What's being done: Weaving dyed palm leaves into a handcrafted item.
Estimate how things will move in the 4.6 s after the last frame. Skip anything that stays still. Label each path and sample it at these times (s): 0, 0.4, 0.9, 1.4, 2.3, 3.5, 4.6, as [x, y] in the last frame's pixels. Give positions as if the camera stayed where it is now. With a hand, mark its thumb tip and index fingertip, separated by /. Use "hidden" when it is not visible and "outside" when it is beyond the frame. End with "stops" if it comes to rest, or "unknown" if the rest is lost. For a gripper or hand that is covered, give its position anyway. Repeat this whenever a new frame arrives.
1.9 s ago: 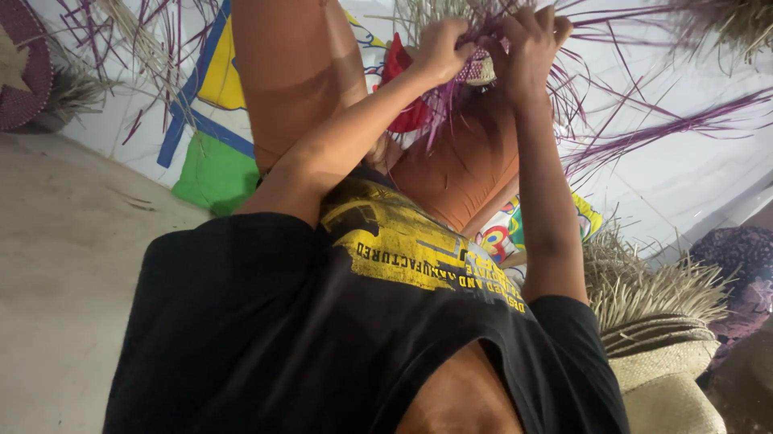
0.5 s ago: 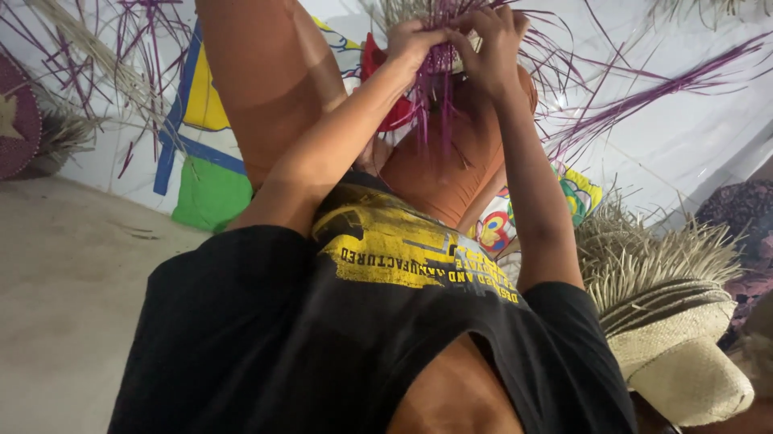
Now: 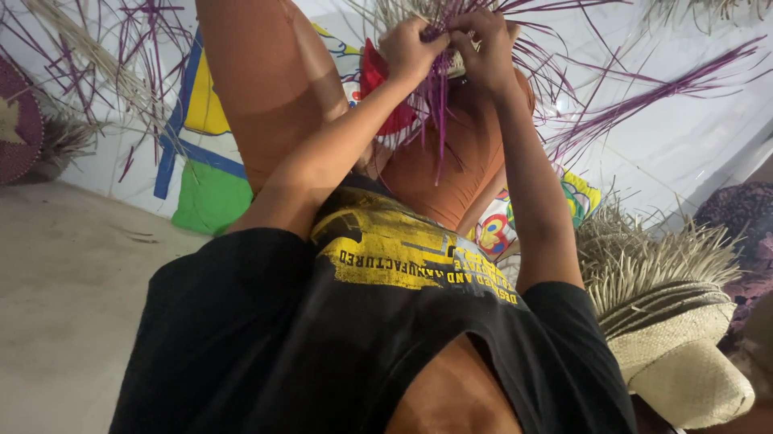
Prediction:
left hand: [447, 35]/[435, 37] [448, 38]/[447, 23] [451, 39]/[449, 24] [452, 42]/[446, 22] [402, 44]/[417, 38] [420, 39]/[420, 43] [420, 34]/[427, 34]
right hand: [452, 37]/[451, 29] [456, 39]/[459, 27] [463, 40]/[461, 32] [460, 47]/[454, 32] [386, 81]/[376, 67] [457, 56]/[449, 38] [429, 27]/[434, 17]

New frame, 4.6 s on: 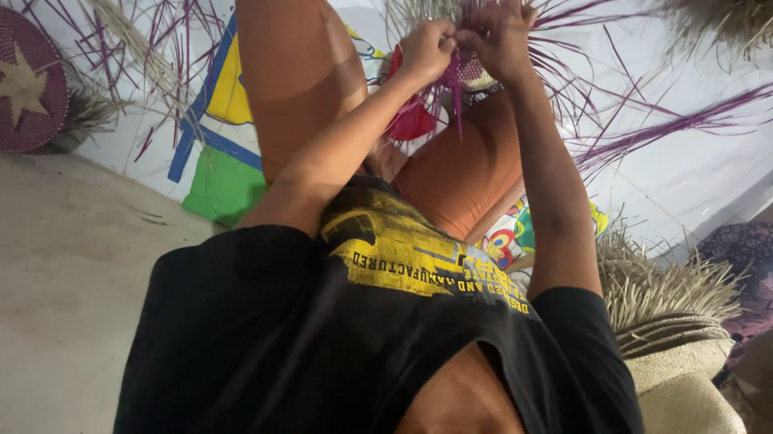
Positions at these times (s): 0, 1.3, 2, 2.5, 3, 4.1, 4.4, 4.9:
left hand: [447, 42]/[453, 43] [461, 43]/[460, 41] [470, 44]/[466, 46] [465, 43]/[460, 43] [463, 45]/[461, 39] [466, 54]/[463, 47] [471, 49]/[453, 60] [470, 50]/[456, 42]
right hand: [458, 36]/[464, 27] [470, 49]/[468, 45] [467, 56]/[468, 54] [476, 47]/[476, 44] [478, 48]/[479, 43] [473, 47]/[480, 41] [474, 76]/[478, 73] [480, 48]/[474, 40]

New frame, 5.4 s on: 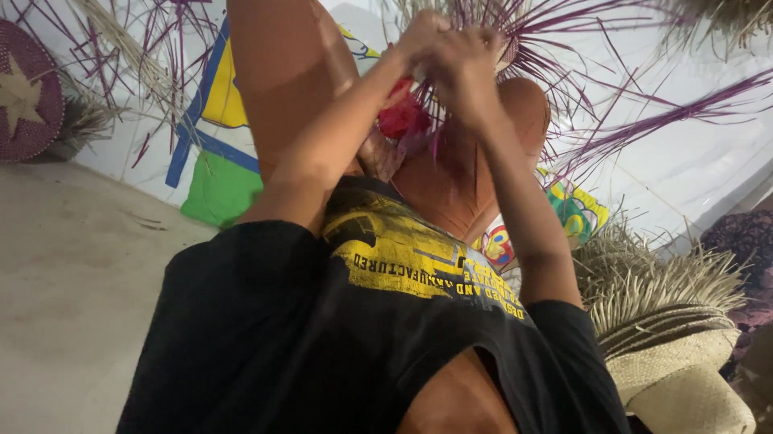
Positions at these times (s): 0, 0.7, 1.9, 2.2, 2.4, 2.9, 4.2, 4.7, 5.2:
left hand: [453, 43]/[436, 45] [445, 46]/[443, 42] [453, 35]/[444, 49] [470, 32]/[453, 30] [456, 33]/[453, 32] [459, 41]/[456, 39] [461, 45]/[457, 41] [466, 47]/[459, 36] [462, 42]/[461, 40]
right hand: [432, 64]/[418, 55] [483, 63]/[484, 41] [469, 53]/[459, 42] [466, 29]/[480, 26] [470, 28]/[475, 25] [469, 58]/[465, 48] [478, 35]/[479, 29] [477, 32]/[474, 32] [480, 36]/[483, 40]

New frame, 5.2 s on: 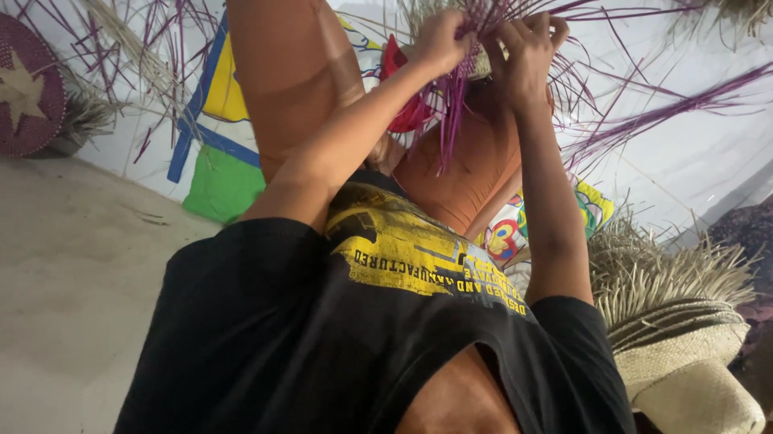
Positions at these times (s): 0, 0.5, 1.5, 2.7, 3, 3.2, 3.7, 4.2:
left hand: [467, 37]/[466, 35] [476, 37]/[475, 23] [480, 43]/[465, 22] [471, 47]/[468, 36] [465, 45]/[457, 37] [466, 47]/[463, 43] [476, 48]/[453, 54] [463, 54]/[461, 39]
right hand: [486, 30]/[489, 35] [479, 30]/[492, 31] [487, 33]/[485, 24] [477, 29]/[484, 27] [476, 50]/[471, 41] [480, 47]/[479, 42] [441, 75]/[436, 63] [408, 88]/[397, 75]

